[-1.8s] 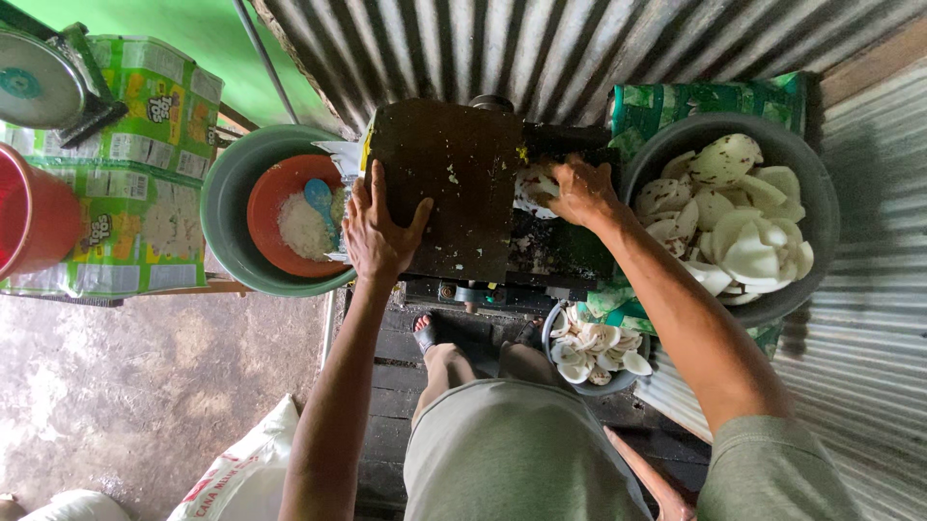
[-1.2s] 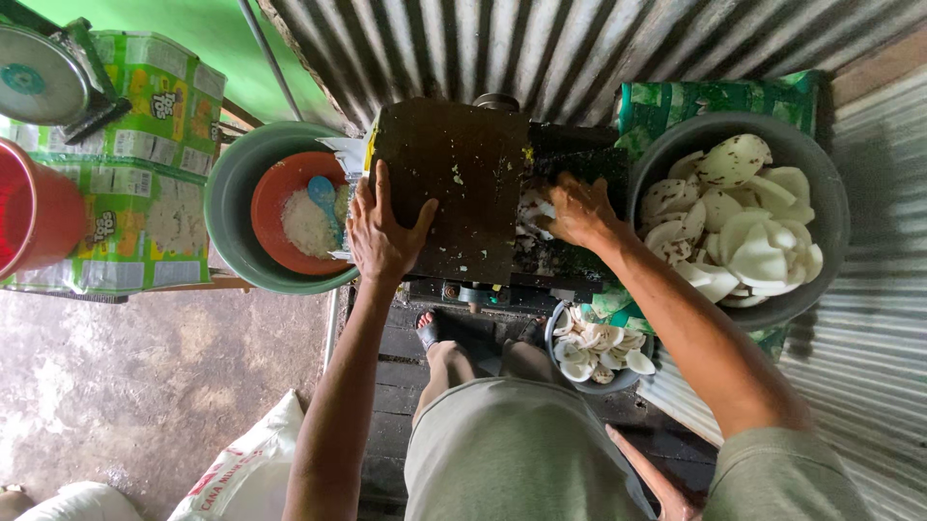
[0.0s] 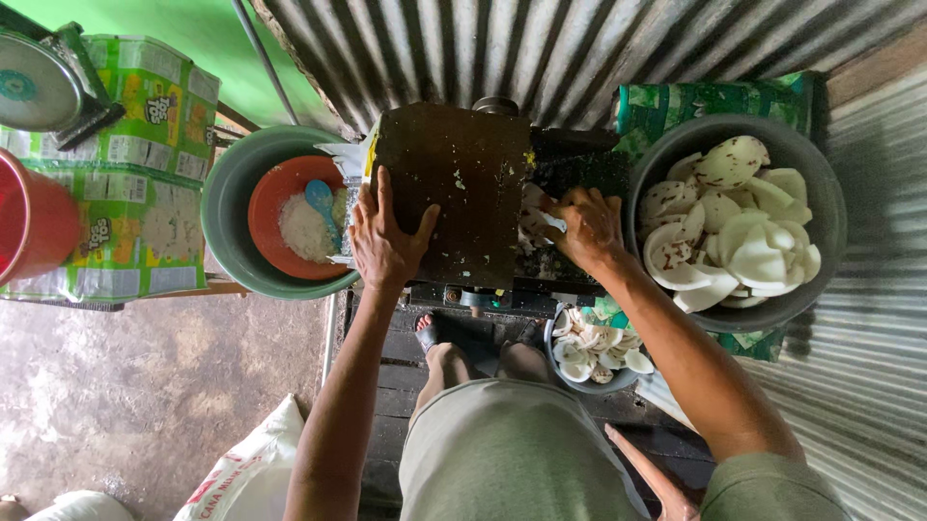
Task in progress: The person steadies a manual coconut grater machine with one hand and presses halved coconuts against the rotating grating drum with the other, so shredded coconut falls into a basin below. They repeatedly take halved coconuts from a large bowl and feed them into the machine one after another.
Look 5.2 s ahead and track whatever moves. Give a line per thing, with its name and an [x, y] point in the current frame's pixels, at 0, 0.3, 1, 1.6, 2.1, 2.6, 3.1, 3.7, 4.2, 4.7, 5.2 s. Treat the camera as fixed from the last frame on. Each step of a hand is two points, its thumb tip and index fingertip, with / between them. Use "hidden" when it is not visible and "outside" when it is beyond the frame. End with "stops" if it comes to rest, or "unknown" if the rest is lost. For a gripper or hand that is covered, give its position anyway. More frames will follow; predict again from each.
right hand: [535, 230]/[543, 205] [541, 232]/[544, 207] [556, 219]/[562, 196] [540, 217]/[550, 202] [538, 222]/[547, 209] [564, 223]/[555, 197] [547, 203]/[544, 190] [541, 203]/[533, 191] [551, 208]/[564, 184] [552, 226]/[555, 207] [540, 218]/[552, 216]

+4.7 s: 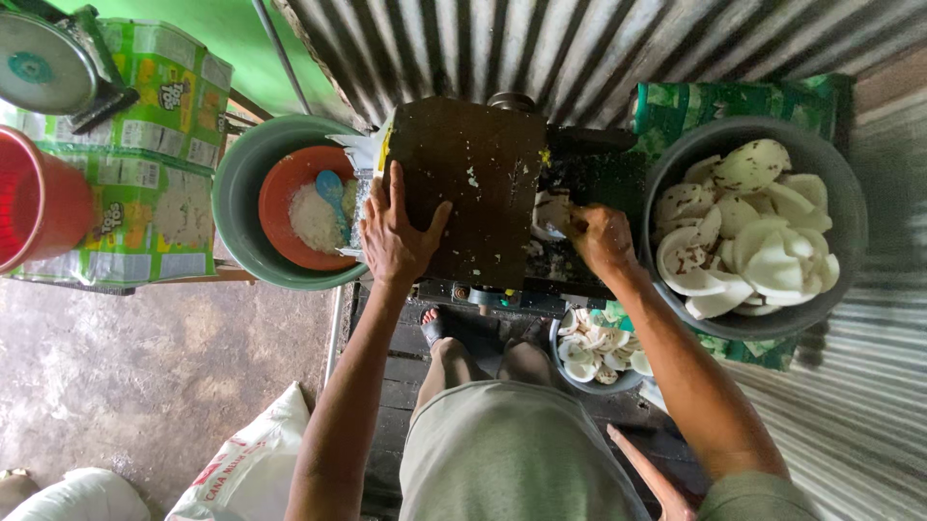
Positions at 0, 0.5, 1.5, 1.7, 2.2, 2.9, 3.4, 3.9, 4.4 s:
right hand: [562, 225]/[566, 206] [550, 216]/[563, 215] [557, 217]/[555, 203] [554, 208]/[556, 192] [557, 203]/[548, 189] [561, 205]/[560, 199] [561, 211]/[557, 205] [556, 213]/[550, 203] [550, 208]/[548, 200]

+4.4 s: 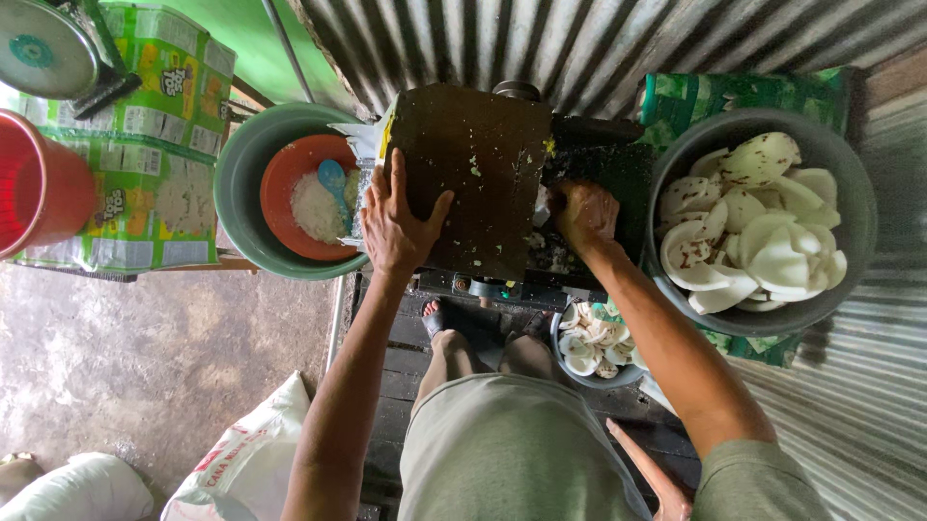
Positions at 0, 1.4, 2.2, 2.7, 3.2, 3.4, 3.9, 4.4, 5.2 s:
round peeled coconut half: [688, 197] [688, 197] [688, 197] [680, 196] [716, 174] [697, 192] [657, 189] [578, 204] [568, 211]
left hand: [449, 196]/[391, 149] [447, 194]/[387, 147] [431, 195]/[373, 146] [431, 193]/[374, 146] [435, 196]/[377, 148] [438, 194]/[380, 146] [446, 192]/[388, 144] stops
right hand: [555, 200]/[553, 192] [552, 195]/[553, 190] [691, 192]/[700, 171] [655, 186]/[687, 166] [732, 174]/[731, 151] [742, 170]/[721, 153] [693, 179]/[687, 148] [585, 219]/[597, 170] [578, 225]/[584, 178]

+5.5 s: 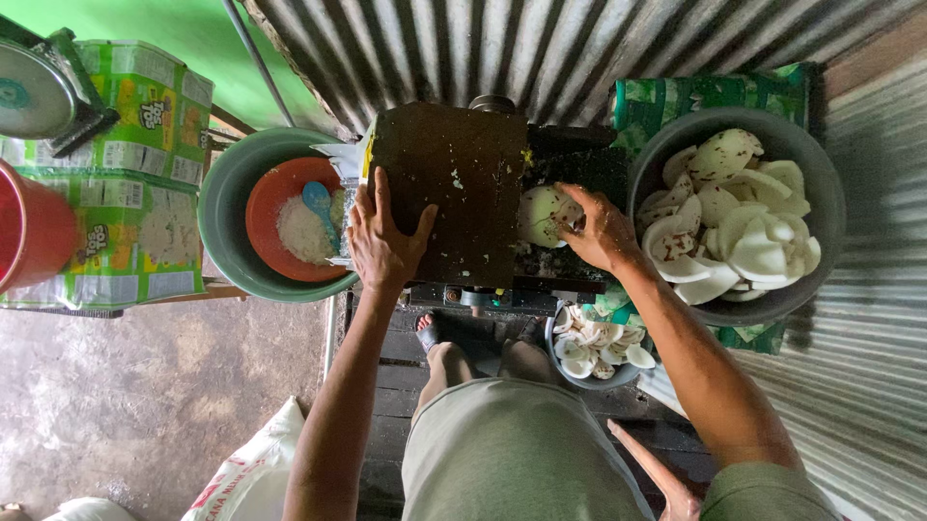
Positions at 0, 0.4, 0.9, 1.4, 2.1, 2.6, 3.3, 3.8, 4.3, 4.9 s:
right hand: [559, 230]/[560, 185] [553, 238]/[555, 193] [552, 242]/[551, 203] [552, 245]/[543, 199] [532, 236]/[535, 198] [542, 236]/[543, 202] [535, 236]/[536, 196] [534, 231]/[542, 195] [532, 226]/[547, 196] [530, 221]/[546, 190]

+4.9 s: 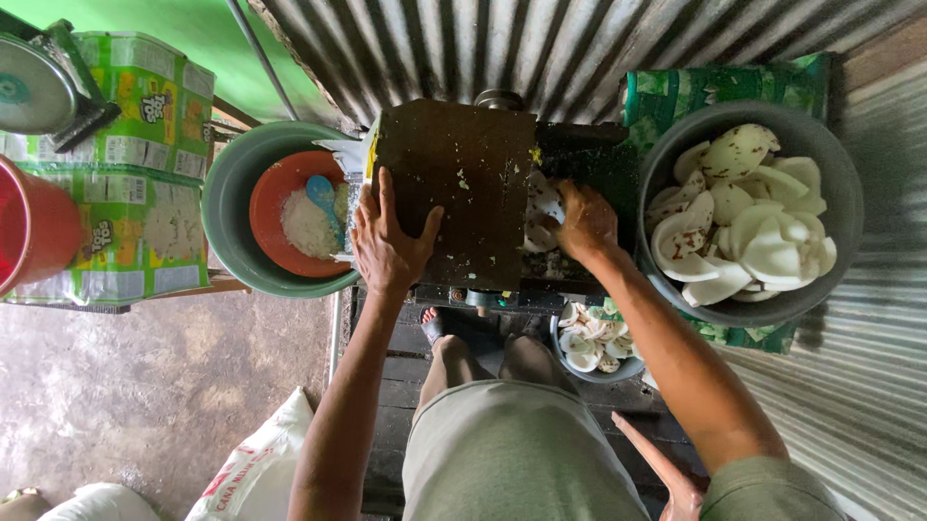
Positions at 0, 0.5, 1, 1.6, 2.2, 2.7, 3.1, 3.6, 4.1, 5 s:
right hand: [536, 217]/[553, 185] [554, 223]/[572, 207] [549, 220]/[563, 208] [541, 218]/[557, 205] [559, 223]/[575, 191] [564, 205]/[546, 184] [559, 208]/[545, 190] [545, 207]/[539, 190] [547, 228]/[564, 190] [549, 228]/[547, 192]

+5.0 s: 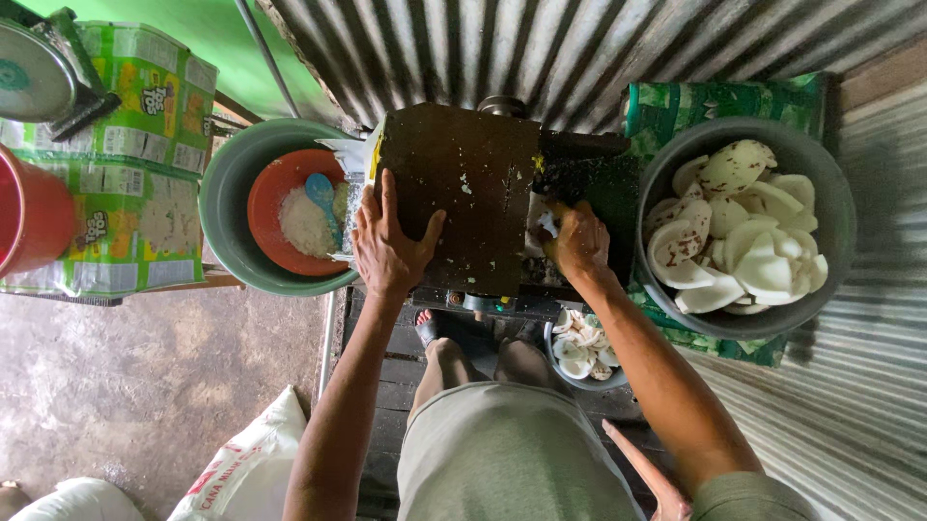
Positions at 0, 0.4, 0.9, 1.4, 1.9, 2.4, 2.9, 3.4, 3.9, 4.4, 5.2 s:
right hand: [547, 234]/[546, 199] [548, 236]/[552, 209] [541, 241]/[553, 205] [572, 222]/[559, 195] [554, 215]/[556, 191] [552, 217]/[561, 192] [545, 210]/[556, 194] [556, 232]/[560, 223] [557, 225]/[555, 214] [554, 224]/[548, 215] [552, 221]/[540, 210]

